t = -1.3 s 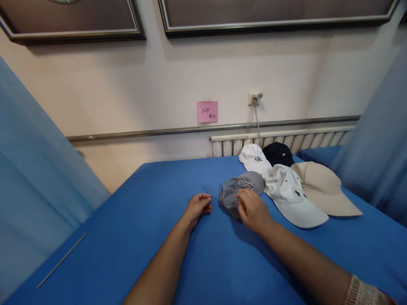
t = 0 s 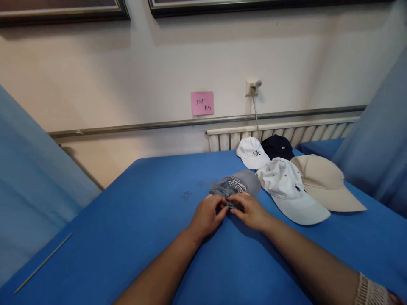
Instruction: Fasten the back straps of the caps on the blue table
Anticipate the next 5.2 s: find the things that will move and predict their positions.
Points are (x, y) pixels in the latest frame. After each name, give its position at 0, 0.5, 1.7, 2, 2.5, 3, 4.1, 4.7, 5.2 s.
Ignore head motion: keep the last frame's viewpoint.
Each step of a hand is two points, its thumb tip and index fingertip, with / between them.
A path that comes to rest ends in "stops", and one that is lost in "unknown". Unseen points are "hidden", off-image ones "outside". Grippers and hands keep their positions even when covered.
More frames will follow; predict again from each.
gray denim cap: (235, 187) (235, 186) (235, 186) (235, 186) (235, 186) (235, 187) (235, 187) (234, 188) (213, 184)
left hand: (227, 208)/(228, 207) (228, 210)/(230, 210) (226, 211)/(227, 213) (224, 209)/(224, 213) (220, 204)/(223, 204) (226, 209)/(230, 208) (220, 207)/(224, 207) (202, 197)/(206, 192) (199, 187)/(205, 184)
right hand: (233, 211)/(227, 203) (232, 210)/(229, 205) (232, 209)/(230, 207) (232, 210)/(230, 207) (233, 206)/(231, 204) (233, 209)/(231, 208) (230, 211)/(229, 211) (231, 203)/(233, 203) (238, 196)/(236, 194)

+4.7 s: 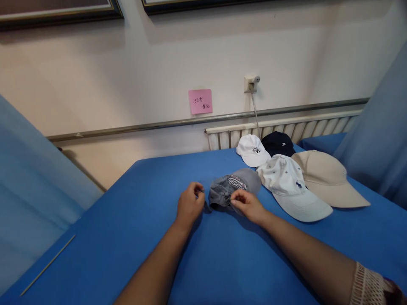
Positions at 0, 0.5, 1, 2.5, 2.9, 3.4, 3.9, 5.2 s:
gray denim cap: (233, 186) (212, 183) (198, 199) (166, 195) stops
pale cap with polo logo: (291, 186) (291, 186) (291, 186) (252, 195) (258, 194) stops
left hand: (201, 196)/(205, 192) (197, 187)/(204, 184) (204, 199)/(196, 184) (221, 199)/(221, 193) (219, 201)/(219, 192) (224, 201)/(219, 189) (232, 214)/(233, 210) (225, 212)/(227, 201)
right hand: (231, 202)/(232, 202) (237, 195)/(235, 193) (232, 205)/(229, 201) (250, 190)/(244, 179) (230, 214)/(229, 207) (228, 207)/(236, 211) (228, 203)/(235, 212) (228, 214)/(225, 209)

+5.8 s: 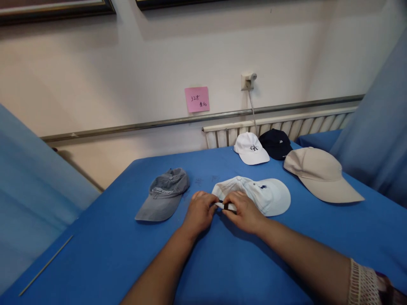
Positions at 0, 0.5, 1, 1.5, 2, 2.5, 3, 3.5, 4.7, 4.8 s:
pale cap with polo logo: (253, 195) (254, 194) (254, 194) (241, 204) (238, 207) (228, 173) (180, 163) (162, 195) stops
left hand: (217, 207)/(221, 205) (225, 210)/(225, 209) (222, 208)/(221, 211) (194, 192)/(190, 183) (196, 191)/(190, 182) (223, 201)/(223, 195) (167, 184)/(167, 179) (132, 208)/(120, 205) (221, 218)/(227, 214) (222, 217)/(227, 212)
right hand: (225, 212)/(225, 207) (224, 211)/(226, 206) (225, 212)/(226, 209) (239, 193)/(237, 181) (257, 179)/(259, 183) (247, 182)/(247, 177) (227, 208)/(227, 205) (251, 181)/(251, 177) unknown

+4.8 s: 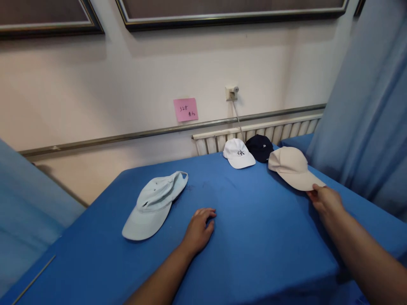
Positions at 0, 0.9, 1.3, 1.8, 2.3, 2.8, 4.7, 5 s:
beige cap: (294, 168) (218, 191) (222, 189) (223, 188) (223, 190) (223, 188) (219, 195) (222, 197)
left hand: (212, 222)/(216, 216) (201, 204)/(202, 199) (201, 203)/(199, 197) (213, 216)/(212, 212) (214, 218)/(207, 217) (212, 212)/(209, 214) unknown
right hand: (309, 185)/(313, 181) (206, 221)/(199, 214) (218, 209)/(212, 204) (217, 213)/(210, 207) (218, 214)/(210, 210) (218, 212)/(211, 208) (224, 196)/(222, 186) (247, 179)/(251, 177)

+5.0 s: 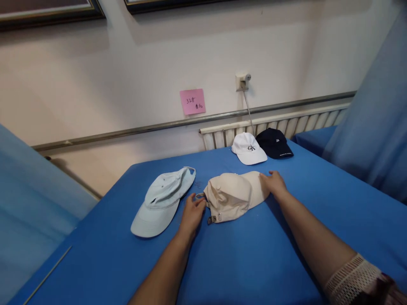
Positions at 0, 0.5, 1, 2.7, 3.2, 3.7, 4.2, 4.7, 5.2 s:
beige cap: (233, 195) (223, 178) (221, 178) (156, 201) stops
white CK cap: (248, 148) (248, 148) (248, 148) (248, 148) (248, 147) (232, 185) (240, 192) stops
left hand: (208, 201)/(198, 193) (195, 190)/(208, 188) (194, 192)/(195, 185) unknown
right hand: (259, 175)/(264, 173) (253, 175)/(253, 174) (250, 181)/(250, 180) (234, 193)/(237, 189) (253, 157)/(256, 155) (260, 181)/(259, 178) (220, 215)/(210, 214) (237, 213)/(224, 202) (231, 213)/(222, 201)

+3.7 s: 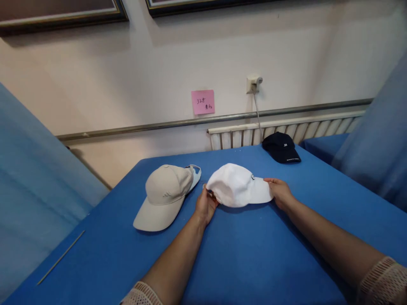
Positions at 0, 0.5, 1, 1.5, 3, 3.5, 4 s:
white CK cap: (237, 186) (246, 192) (247, 191) (247, 191) (241, 194) (238, 178) (234, 169)
left hand: (209, 184)/(216, 185) (219, 194)/(218, 191) (223, 203)/(227, 198) (231, 209)/(229, 209) (205, 194)/(209, 186) (206, 186)/(204, 183) (196, 183)/(208, 184)
right hand: (265, 184)/(264, 180) (225, 213)/(215, 211) (241, 213)/(228, 201) (234, 213)/(226, 200) (265, 178)/(271, 176) (266, 173)/(259, 172) (262, 176)/(255, 173)

